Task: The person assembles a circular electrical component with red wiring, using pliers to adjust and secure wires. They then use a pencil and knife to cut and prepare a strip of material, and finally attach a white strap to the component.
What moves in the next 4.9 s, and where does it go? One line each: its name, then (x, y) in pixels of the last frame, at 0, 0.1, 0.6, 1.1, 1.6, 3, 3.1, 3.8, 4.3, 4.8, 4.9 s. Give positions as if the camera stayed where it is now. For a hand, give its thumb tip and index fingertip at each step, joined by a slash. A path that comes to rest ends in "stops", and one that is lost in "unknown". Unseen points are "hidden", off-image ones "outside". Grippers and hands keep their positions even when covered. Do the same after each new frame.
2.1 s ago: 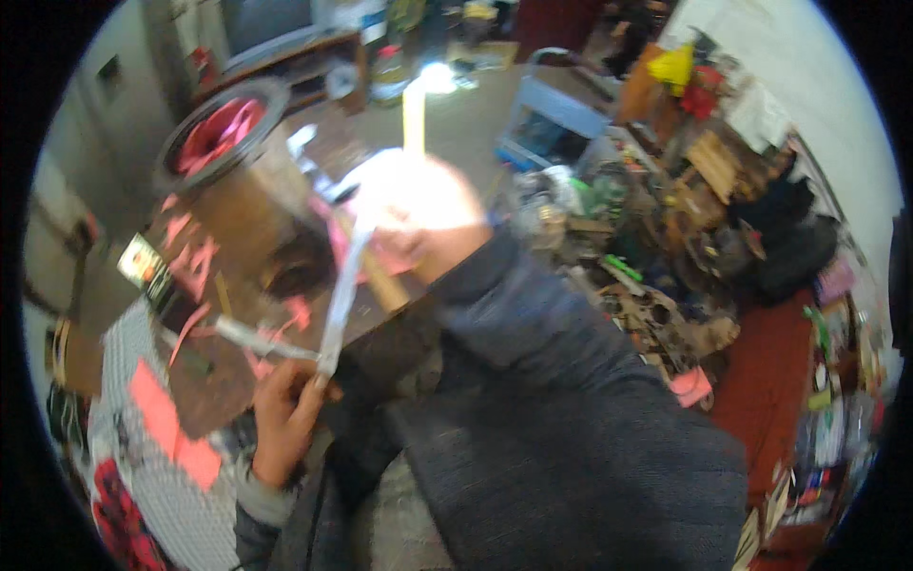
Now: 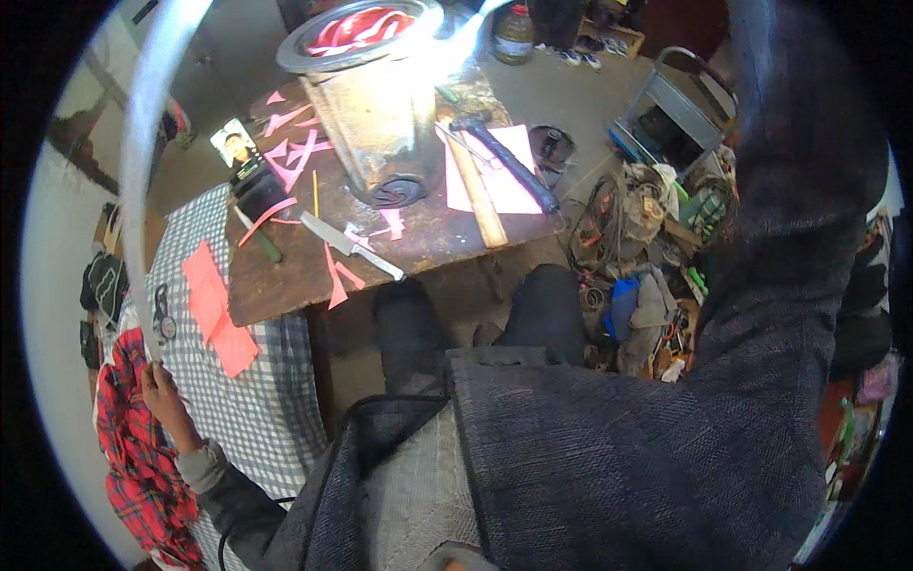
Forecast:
white cloth strap: (154, 71) (212, 101) (374, 311) (455, 78) (466, 4) outside outside outside (426, 58) (368, 64) (368, 63)
thin yellow bamboo stick: hidden hidden (227, 88) outside hidden outside outside outside outside (384, 17) (379, 8)
metal motor stator with red wire windings: (371, 100) (371, 100) (371, 100) (371, 100) (371, 100) (373, 80) (371, 81) (348, 58) stops
left hand: (156, 366)/(162, 364) (144, 365)/(149, 362) (242, 208)/(247, 206) (254, 130)/(258, 142) outside (324, 20)/(336, 23) (324, 20)/(336, 24) (274, 20)/(276, 27) (313, 71)/(303, 73) (321, 72)/(314, 69) (322, 71)/(314, 69)

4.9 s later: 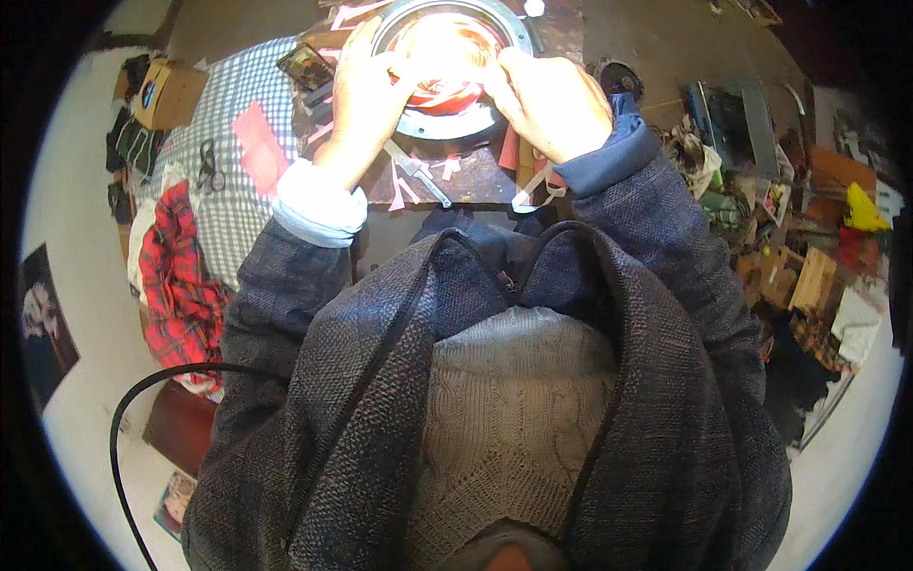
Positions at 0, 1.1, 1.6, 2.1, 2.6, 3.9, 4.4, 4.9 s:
white cloth strap: (464, 69) (440, 49) (537, 180) (520, 183) (519, 183) (509, 169) (511, 170) (509, 180)
left hand: (415, 69)/(406, 56) (413, 54)/(393, 35) (420, 39)/(386, 6) (420, 32)/(408, 15) (425, 31)/(405, 14) (413, 36)/(407, 20) (416, 38)/(413, 26) (416, 39)/(406, 18)
right hand: (495, 88)/(503, 74) (466, 76)/(466, 58) (433, 51)/(426, 33) (425, 53)/(422, 36) (431, 54)/(429, 38) unknown

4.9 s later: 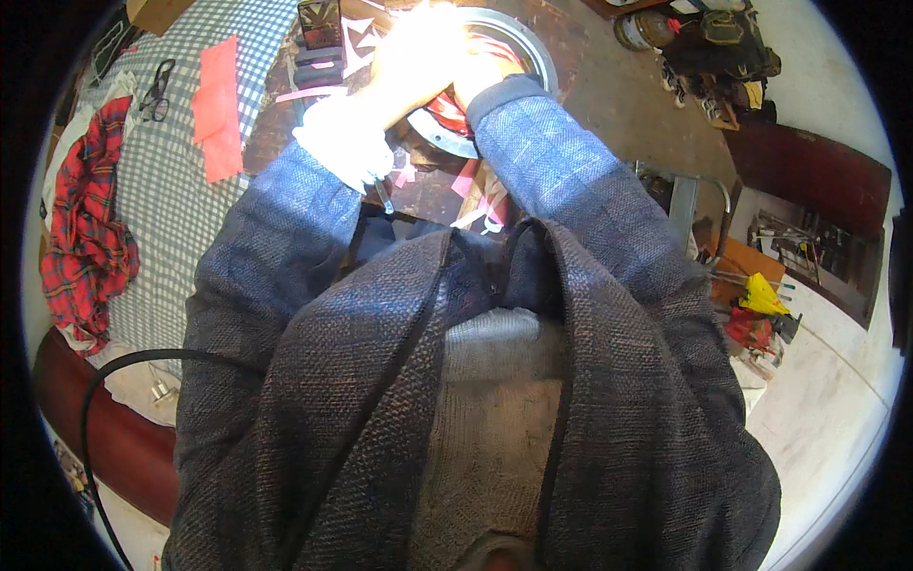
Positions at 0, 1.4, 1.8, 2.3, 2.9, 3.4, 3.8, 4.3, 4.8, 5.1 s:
white cloth strap: (482, 208) (504, 104) stops
thin yellow bamboo stick: hidden (450, 16) (459, 25) (469, 36) (472, 26) (461, 21) (463, 20) (467, 33) (460, 32) (463, 39)
left hand: (462, 50)/(463, 26) (432, 41)/(431, 24) (430, 40)/(415, 17) (419, 39)/(408, 24) (358, 27)/(356, 2) (334, 60)/(326, 35) (351, 63)/(344, 35) (342, 70)/(334, 45) (361, 50)/(361, 23) (367, 53)/(368, 24)
right hand: (465, 70)/(462, 62) (472, 28)/(472, 21) (466, 47)/(464, 37) (486, 39)/(486, 29) (491, 32)/(482, 27) (470, 28)/(468, 23) (484, 29)/(487, 26) (492, 37)/(487, 30) (473, 31)/(465, 27) (476, 39)/(462, 27)

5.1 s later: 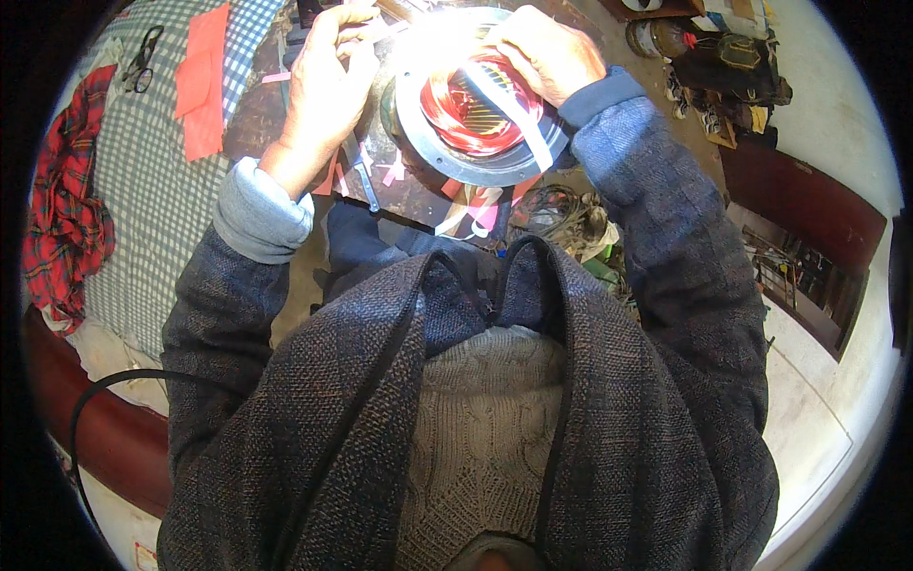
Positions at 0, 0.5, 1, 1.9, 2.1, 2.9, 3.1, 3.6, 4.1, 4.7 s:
thin yellow bamboo stick: (482, 43) (486, 34) (489, 27) (496, 28) (492, 31) (490, 34) (491, 37) (586, 106) (509, 85) (491, 70)
left hand: (368, 47)/(373, 13) (362, 56)/(361, 24) (325, 90)/(325, 63) (321, 106)/(322, 77) (320, 107)/(320, 78) (492, 26)/(508, 19) (514, 27)/(523, 28) outside (383, 48)/(376, 3) (379, 66)/(374, 20)
right hand: (497, 46)/(483, 29) (462, 41)/(449, 32) (517, 42)/(516, 30) (524, 49)/(518, 36) (518, 53)/(512, 38) (510, 45)/(507, 31) (510, 49)/(507, 33) (603, 125)/(605, 115) (534, 109)/(539, 94) (514, 95)/(520, 86)

